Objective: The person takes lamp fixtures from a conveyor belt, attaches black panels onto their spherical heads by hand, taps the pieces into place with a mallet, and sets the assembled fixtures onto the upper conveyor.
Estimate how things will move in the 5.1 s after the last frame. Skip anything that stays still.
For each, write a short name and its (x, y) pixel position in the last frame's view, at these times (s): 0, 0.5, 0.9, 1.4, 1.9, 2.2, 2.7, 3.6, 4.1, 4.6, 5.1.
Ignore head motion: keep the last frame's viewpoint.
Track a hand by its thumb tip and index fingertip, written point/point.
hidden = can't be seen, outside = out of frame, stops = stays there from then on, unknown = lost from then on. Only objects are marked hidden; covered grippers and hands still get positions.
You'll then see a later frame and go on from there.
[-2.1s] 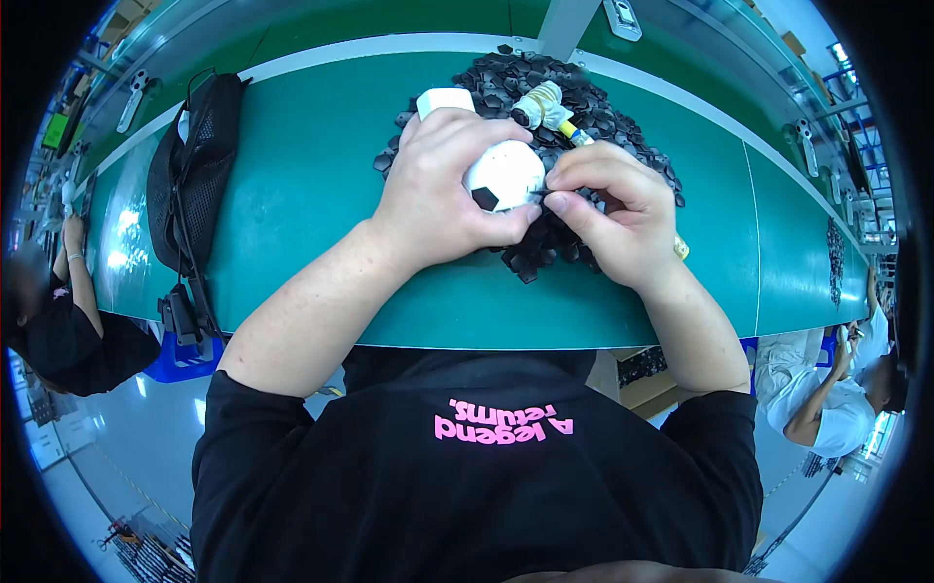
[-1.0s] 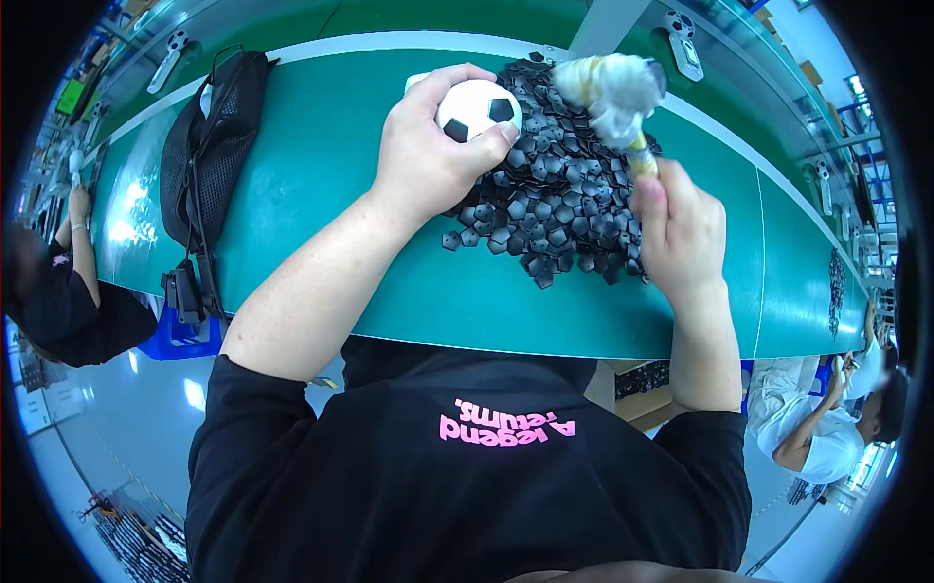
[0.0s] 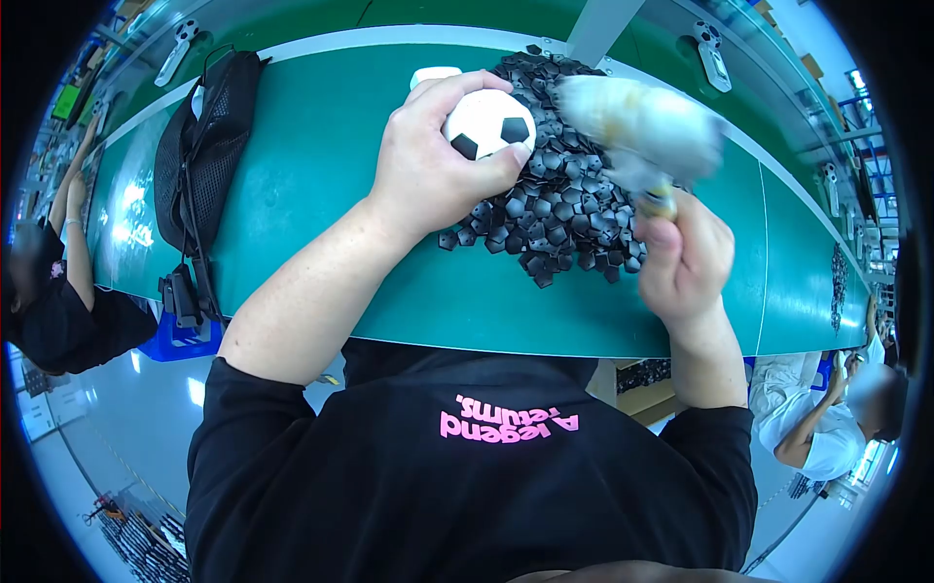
white lamp fixture with soccer-ball head: (480, 121) (472, 121) (480, 123) (473, 102) (357, 39) (344, 52) stops
tape-wrapped mallet with yellow handle: (649, 172) (591, 171) (630, 128) (598, 138) (595, 139) (596, 143) (585, 142) stops
left hand: (518, 155)/(505, 94) (515, 158)/(503, 92) (517, 165)/(505, 91) (513, 149)/(485, 74) (395, 34)/(342, 14) (506, 58)/(477, 17) unknown
right hand: (625, 209)/(632, 195) (604, 210)/(617, 198) (629, 169)/(637, 165) (614, 167)/(634, 164) (612, 169)/(633, 159) (604, 172)/(623, 153) (628, 242)/(648, 213) (773, 468)/(768, 527) (726, 490)/(725, 569) (721, 498)/(722, 572) (729, 502)/(709, 567)

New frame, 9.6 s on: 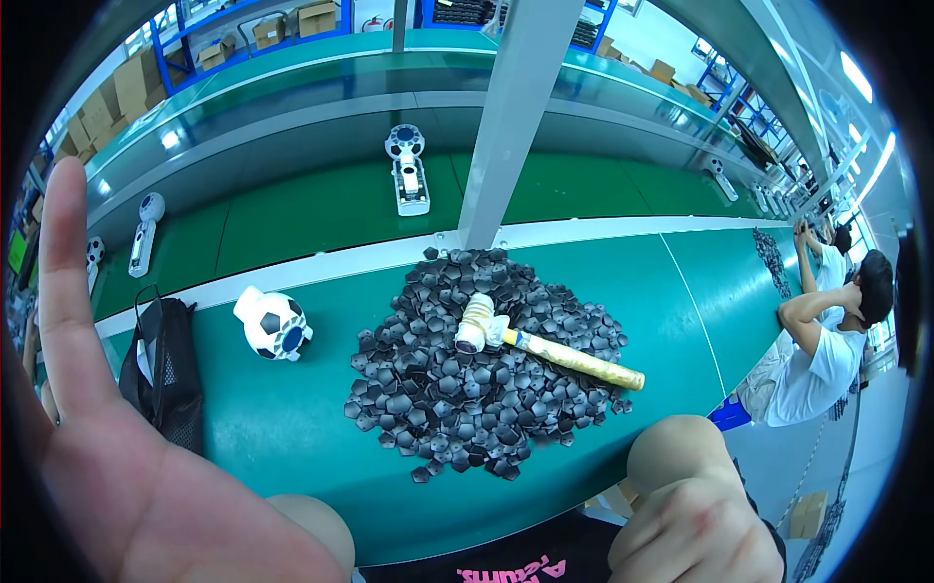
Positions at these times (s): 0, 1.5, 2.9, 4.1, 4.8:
white lamp fixture with soccer-ball head: (271, 324) (271, 324) (271, 324) (271, 324) (295, 245)
right hand: outside outside (555, 448)/(562, 431) (537, 431)/(533, 395) (536, 413)/(539, 400)

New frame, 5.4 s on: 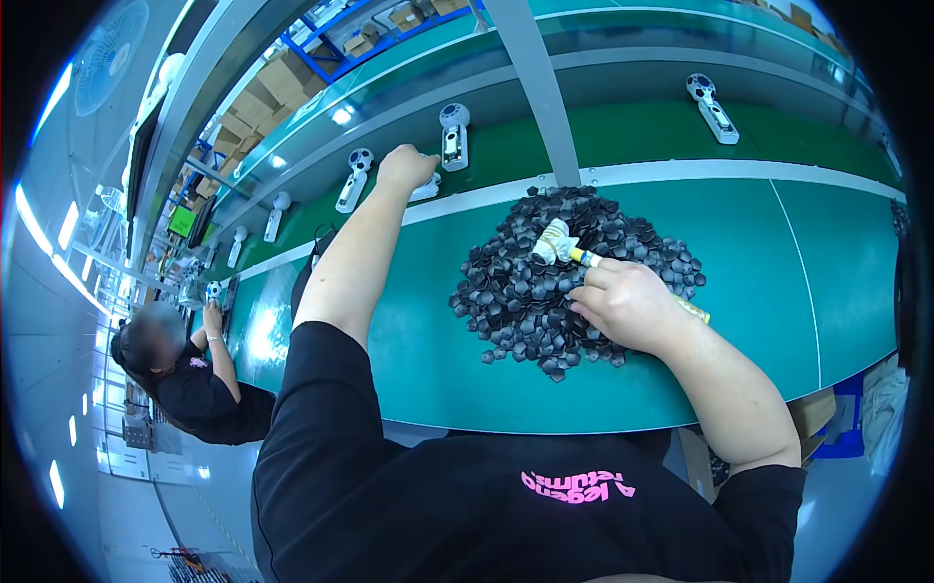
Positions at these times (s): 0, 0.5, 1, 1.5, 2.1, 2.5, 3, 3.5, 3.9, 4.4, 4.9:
white lamp fixture with soccer-ball head: (425, 185) (436, 173) (452, 171) (473, 168) (484, 172) stops
left hand: (438, 159)/(416, 164) (442, 191)/(419, 163) (448, 192)/(437, 173) (467, 188)/(458, 166) (467, 210)/(449, 176) (445, 244)/(429, 221) (451, 228)/(435, 208) unknown
right hand: (578, 311)/(581, 301) (579, 309)/(582, 301) (576, 309)/(581, 300) (577, 306)/(581, 298) (583, 304)/(585, 294) (575, 305)/(571, 295) (577, 304)/(577, 294) (586, 296)/(587, 290) (585, 290)/(585, 281) (600, 295)/(598, 288) (589, 302)/(597, 289)

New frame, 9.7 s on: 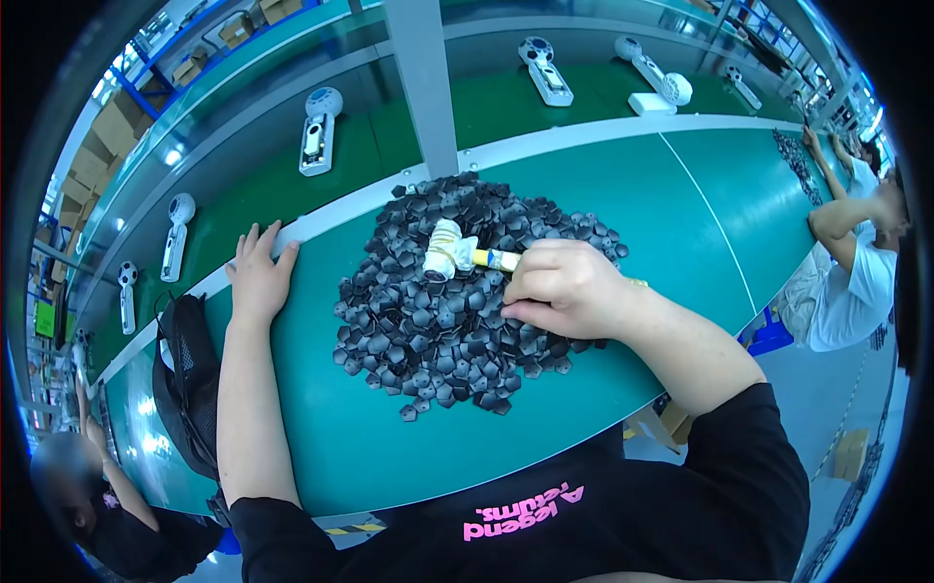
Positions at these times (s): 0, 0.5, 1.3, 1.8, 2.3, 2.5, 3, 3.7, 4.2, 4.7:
right hand: (511, 313)/(518, 301) (515, 303)/(523, 295) (516, 305)/(531, 294) (514, 298)/(518, 289) (518, 296)/(518, 288) (519, 300)/(521, 293) (515, 307)/(517, 297) stops

